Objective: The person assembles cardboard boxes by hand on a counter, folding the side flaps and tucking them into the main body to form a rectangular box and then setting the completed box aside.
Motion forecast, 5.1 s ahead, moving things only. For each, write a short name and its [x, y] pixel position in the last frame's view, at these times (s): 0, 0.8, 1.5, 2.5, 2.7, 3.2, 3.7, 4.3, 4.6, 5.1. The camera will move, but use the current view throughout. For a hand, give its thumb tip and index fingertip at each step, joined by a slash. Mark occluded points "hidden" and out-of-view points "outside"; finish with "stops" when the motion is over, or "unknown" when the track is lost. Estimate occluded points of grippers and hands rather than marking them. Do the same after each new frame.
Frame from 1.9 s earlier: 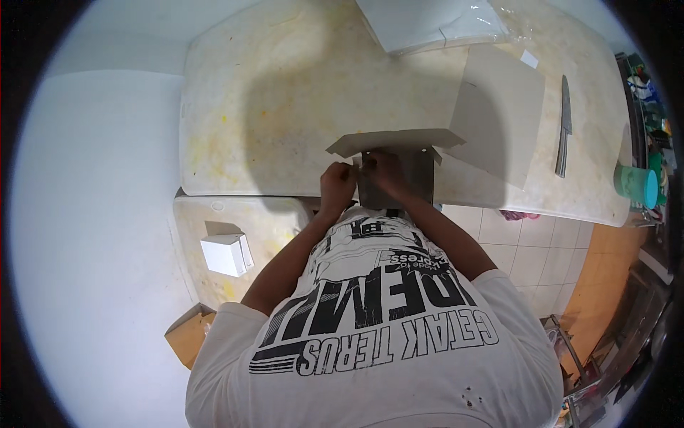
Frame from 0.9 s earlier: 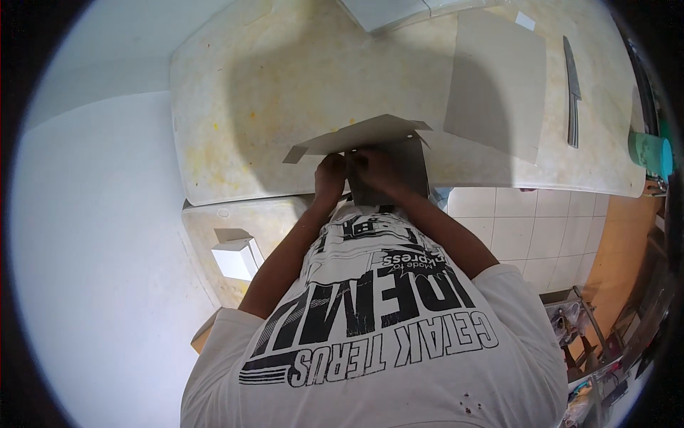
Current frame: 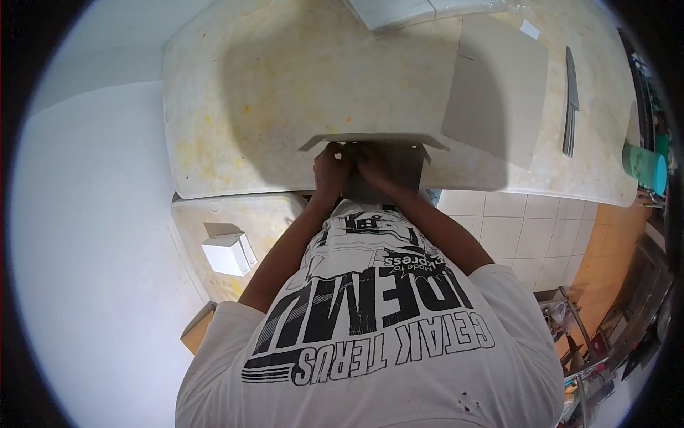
grey and white folding cardboard box: [381, 164] [381, 154] [409, 107] [393, 121] [394, 126] [417, 109] [417, 100] [419, 90] [390, 109] [387, 99]
left hand: [349, 144]/[344, 143] [347, 140]/[341, 141] [426, 142]/[423, 131] [421, 136]/[419, 139] [431, 142]/[423, 139] [418, 150]/[422, 146] [415, 147]/[418, 143] [413, 140]/[419, 133] [416, 130]/[416, 120] [431, 121]/[423, 111]
right hand: [356, 149]/[355, 142] [383, 172]/[383, 166] [439, 130]/[444, 126] [431, 137]/[431, 131] [435, 134]/[437, 127] [445, 128]/[445, 129] [444, 127]/[444, 127] [442, 122]/[443, 122] [427, 126]/[433, 115] [420, 127]/[429, 117]

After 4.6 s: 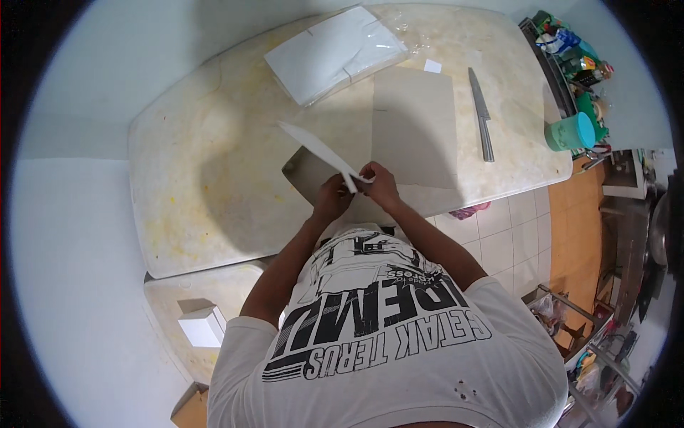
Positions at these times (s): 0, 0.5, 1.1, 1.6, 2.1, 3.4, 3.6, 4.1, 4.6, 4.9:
grey and white folding cardboard box: [326, 171] [322, 163] [330, 190] [327, 179] [327, 177] [339, 191] [342, 189] [352, 177] [358, 182] [357, 186]
left hand: [351, 184]/[349, 176] [362, 173]/[355, 167] [360, 177]/[357, 180] [363, 184]/[357, 180] [358, 174]/[356, 174] [364, 178]/[365, 176] [369, 174]/[371, 172] [377, 164]/[379, 165] [382, 169]/[384, 167] [383, 174]/[383, 168]
right hand: [360, 178]/[363, 168] [354, 181]/[361, 171] [369, 182]/[369, 169] [366, 179]/[364, 171] [367, 180]/[368, 167] [381, 179]/[385, 172] [384, 180]/[387, 176] [384, 167]/[388, 166] [385, 164]/[394, 157] [387, 164]/[397, 152]

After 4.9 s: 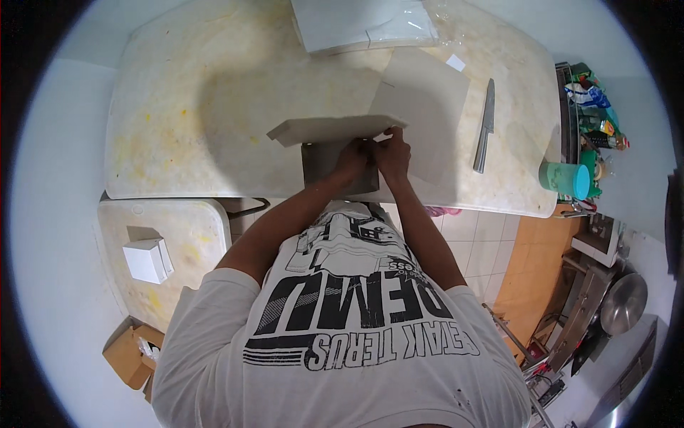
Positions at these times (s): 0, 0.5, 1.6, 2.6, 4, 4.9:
grey and white folding cardboard box: [338, 152] [342, 148] [343, 130] [339, 152] [350, 173] [362, 174]
left hand: [368, 148]/[369, 143] [368, 144]/[371, 141] [310, 142]/[301, 134] [315, 124]/[312, 105] [341, 128]/[338, 127] [338, 132]/[348, 123]
right hand: [376, 140]/[390, 132] [375, 141]/[388, 133] [378, 115]/[390, 108] [370, 114]/[374, 104] [369, 119]/[365, 113] [391, 145]/[388, 134]

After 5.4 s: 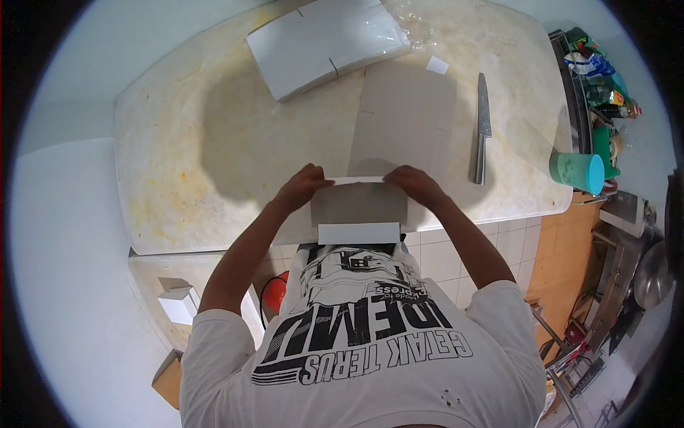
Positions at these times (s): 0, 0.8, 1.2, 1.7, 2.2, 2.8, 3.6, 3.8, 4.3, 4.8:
grey and white folding cardboard box: [359, 211] [355, 209] [352, 197] [355, 186] [357, 190] [356, 195] [363, 191] stops
left hand: [321, 185]/[331, 179] [314, 194]/[318, 175] [319, 159]/[310, 155] [322, 151]/[313, 141] [319, 172]/[323, 158] [312, 178]/[311, 167] [324, 163]/[334, 166] [322, 166]/[328, 167] [327, 170]/[329, 171] [321, 173]/[316, 174]
right hand: [398, 183]/[388, 177] [388, 202]/[383, 179] [374, 160]/[382, 147] [378, 153]/[375, 129] [373, 168]/[373, 149] [335, 170]/[331, 169] [345, 155]/[343, 143] [344, 158]/[344, 143] [335, 175]/[338, 159] [328, 176]/[330, 164]

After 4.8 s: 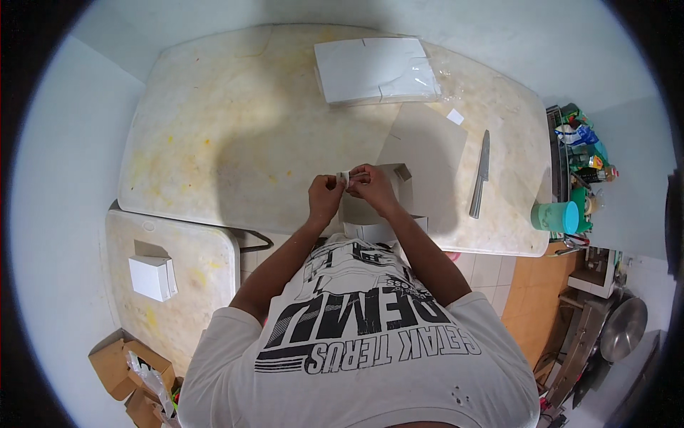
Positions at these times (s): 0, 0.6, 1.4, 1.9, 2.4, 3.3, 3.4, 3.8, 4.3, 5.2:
right hand: [350, 183]/[353, 174] [351, 180]/[352, 172] [349, 180]/[351, 171] [349, 180]/[351, 173] [346, 186]/[349, 186] [345, 186]/[343, 182] [345, 187]/[343, 183] [343, 187]/[341, 185] [345, 182]/[343, 183] [360, 190]/[361, 190]

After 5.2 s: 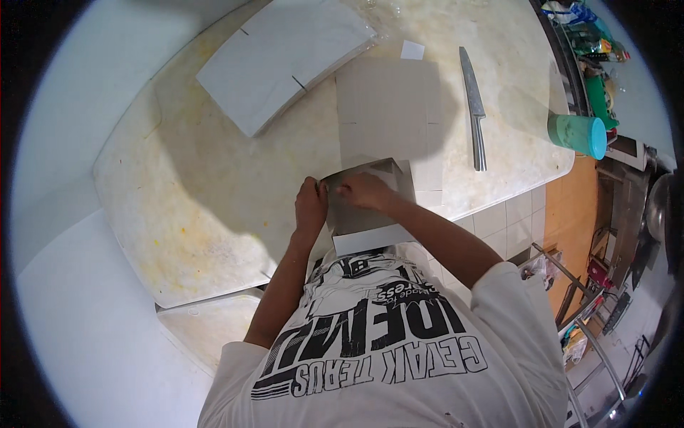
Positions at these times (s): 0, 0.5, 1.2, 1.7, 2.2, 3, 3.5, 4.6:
grey and white folding cardboard box: [368, 207] [369, 203] [356, 199] [360, 201] [360, 201] [364, 198] [351, 194] [345, 213]
left hand: [323, 182]/[317, 186] [330, 179]/[321, 178] [315, 169]/[306, 171] [312, 187]/[306, 187] [316, 192]/[314, 190] [326, 175]/[311, 159] [351, 142]/[356, 152] [359, 176]/[353, 171]
right hand: [343, 189]/[344, 185] [402, 163]/[406, 147] [397, 164]/[400, 149] [396, 158]/[393, 152] [393, 162]/[391, 156] [384, 152]/[382, 136] [377, 160]/[374, 151] [368, 171]/[368, 154]

